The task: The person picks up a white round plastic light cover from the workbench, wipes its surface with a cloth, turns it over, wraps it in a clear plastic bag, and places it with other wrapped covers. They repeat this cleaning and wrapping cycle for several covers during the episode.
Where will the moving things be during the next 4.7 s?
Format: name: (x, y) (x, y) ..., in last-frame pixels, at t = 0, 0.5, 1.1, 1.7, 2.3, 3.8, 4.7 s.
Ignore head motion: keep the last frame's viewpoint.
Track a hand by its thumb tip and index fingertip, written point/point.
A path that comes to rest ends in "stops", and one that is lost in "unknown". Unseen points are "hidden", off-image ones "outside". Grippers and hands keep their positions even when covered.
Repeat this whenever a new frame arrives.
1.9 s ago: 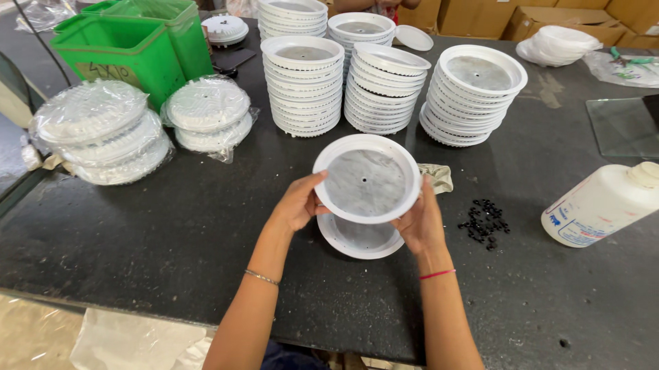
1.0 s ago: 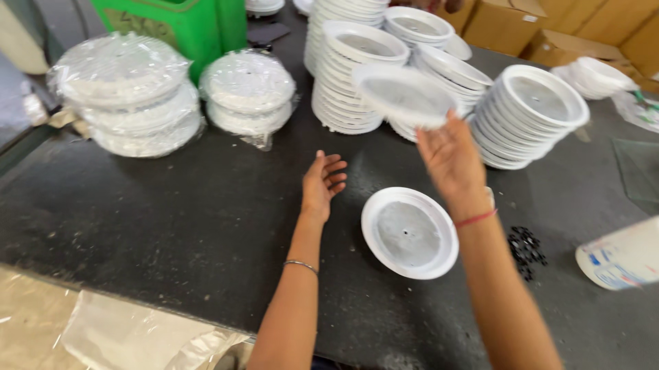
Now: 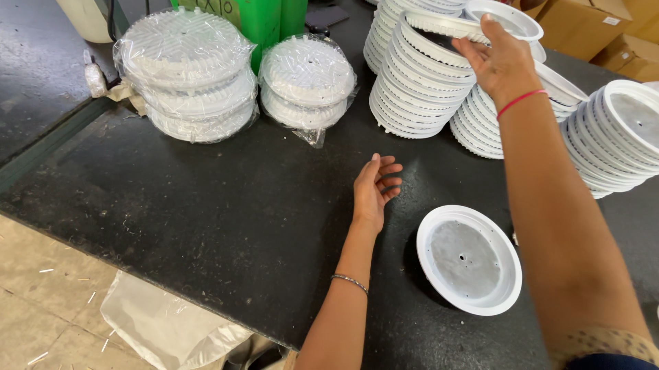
white round light cover: (449, 27) (454, 31) hidden hidden hidden (460, 35) (460, 35)
small off-white cloth: (536, 228) (536, 228) (536, 228) (535, 203) (445, 196) outside hidden
left hand: (376, 156)/(391, 160) (372, 158)/(388, 162) (388, 170)/(392, 179) (416, 174)/(416, 173) (438, 186)/(432, 182) (432, 192)/(436, 191) (399, 175)/(409, 183)
right hand: (486, 13)/(481, 18) (468, 41)/(478, 58) (579, 223)/(576, 219) (546, 200)/(555, 190) (493, 208)/(493, 203) outside outside

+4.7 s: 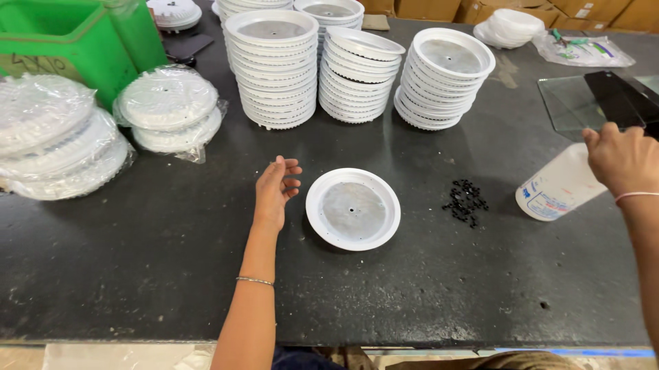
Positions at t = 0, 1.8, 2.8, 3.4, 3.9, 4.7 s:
small off-white cloth: hidden hidden (423, 194) (426, 207) (379, 173) (314, 229)
left hand: (279, 159)/(295, 164) (264, 153)/(285, 158) (301, 174)/(303, 180) (315, 192)/(303, 185) (321, 203)/(318, 191) (290, 163)/(302, 174)

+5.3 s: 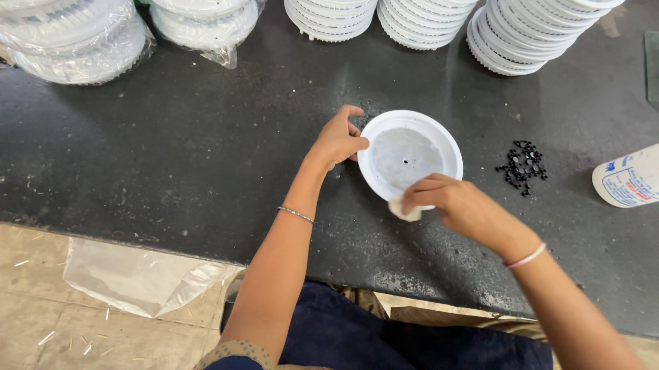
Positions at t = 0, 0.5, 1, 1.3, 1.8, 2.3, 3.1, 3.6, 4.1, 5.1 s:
white round light cover: (410, 159) (404, 147) (398, 149) (398, 148) (400, 115) (397, 119) (372, 145) (375, 146) (376, 147) (393, 146)
small off-white cloth: (405, 209) (494, 155) (477, 119) stops
left hand: (364, 144)/(361, 114) (366, 130)/(349, 108) (350, 116)/(340, 108) (351, 106)/(355, 123) (335, 80)/(356, 83) (318, 79)/(344, 68) (335, 96)/(344, 95) (339, 98)/(350, 101) (340, 100)/(351, 104) (365, 99)/(370, 95)
right hand: (443, 209)/(411, 209) (503, 164)/(494, 146) (493, 121)/(499, 116) (465, 138)/(444, 152) (447, 149)/(445, 125) (442, 146)/(450, 139) (494, 148)/(497, 141) (517, 162)/(524, 158) (507, 160)/(518, 161) (411, 149)/(412, 134)

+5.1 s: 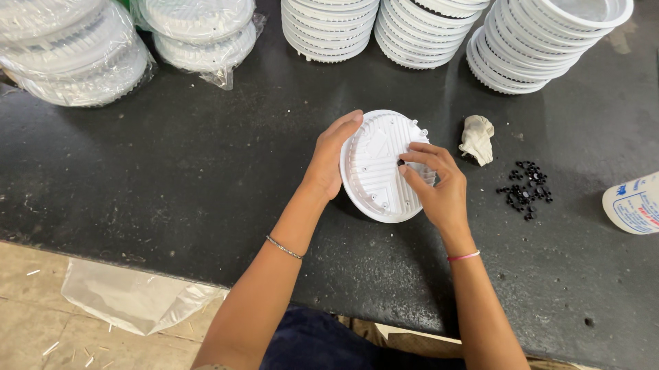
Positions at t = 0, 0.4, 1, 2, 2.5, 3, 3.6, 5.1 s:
white round light cover: (386, 166) (386, 166) (392, 164) (396, 165) (384, 168) outside outside outside
small black plug: (401, 162) (402, 163) (404, 165) (403, 169) (381, 175) hidden hidden hidden
left hand: (355, 120)/(364, 115) (357, 119)/(366, 114) (362, 119)/(370, 110) (384, 144)/(375, 109) (359, 143)/(360, 97) (348, 116)/(348, 89) (342, 100)/(352, 87) (234, 60)/(216, 71)
right hand: (403, 170)/(404, 156) (406, 171)/(408, 154) (408, 168)/(442, 133) (418, 168)/(452, 133) (441, 182)/(428, 168) outside outside (417, 137)/(414, 134)

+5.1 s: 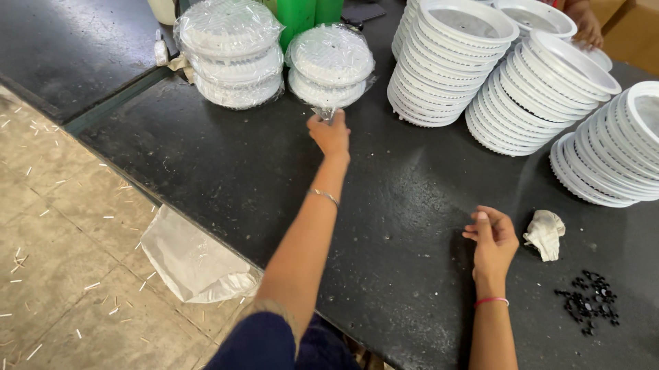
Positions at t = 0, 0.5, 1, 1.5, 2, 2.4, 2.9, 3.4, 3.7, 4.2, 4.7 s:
pair of white ribbed light covers: (331, 57) (331, 57) (326, 90) (321, 110) (318, 110) (311, 112) (336, 109) (398, 199) (436, 216) (453, 231) (455, 233)
clear plastic bag: (331, 57) (331, 57) (326, 90) (321, 110) (317, 110) (311, 112) (335, 108) (397, 199) (436, 215) (448, 233) (452, 236)
plastic-wrapped white light covers: (327, 90) (328, 92) (325, 129) (324, 157) (331, 155) stops
left hand: (342, 104)/(323, 108) (333, 111)/(335, 123) (319, 153)/(313, 160) (301, 143)/(302, 145) (309, 134)/(310, 139) (302, 136)/(298, 142) (306, 108)/(299, 112) (415, 149)/(401, 146) (459, 168)/(465, 163) (474, 209)/(477, 184) (476, 205)/(474, 198)
right hand: (481, 214)/(479, 210) (476, 213)/(472, 209) (473, 211)/(469, 208) (470, 211)/(466, 209) (466, 212)/(461, 208) (461, 212)/(457, 210) (465, 209)/(463, 204) (447, 216)/(472, 182) (458, 218)/(499, 180) (482, 223)/(494, 193) (488, 221)/(491, 216)

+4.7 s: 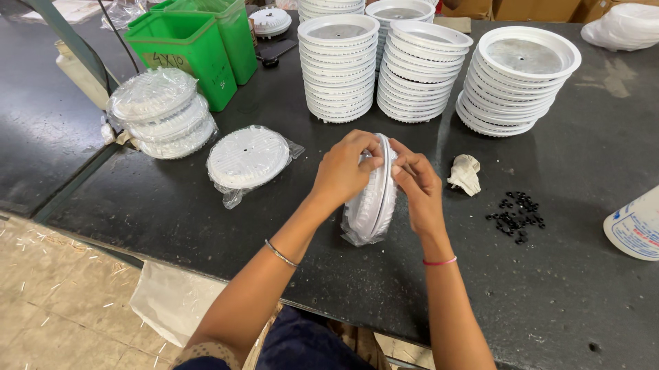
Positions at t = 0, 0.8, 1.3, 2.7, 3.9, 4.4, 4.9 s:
pair of white ribbed light covers: (373, 189) (354, 177) (364, 185) (369, 199) (371, 203) (404, 183) (421, 178)
clear plastic bag: (371, 192) (364, 178) (371, 185) (408, 197) (372, 200) (324, 242) (150, 249)
left hand: (379, 161)/(374, 155) (341, 126)/(340, 125) (372, 136)/(371, 134) (312, 162)/(311, 165) (304, 166)/(314, 169) (312, 243)/(309, 207) (132, 266)/(125, 257)
right hand: (397, 171)/(397, 166) (412, 177)/(414, 176) (393, 174)/(402, 170) (436, 195)/(451, 158) (430, 178)/(423, 185) (454, 169)/(453, 187) (459, 171)/(450, 178)

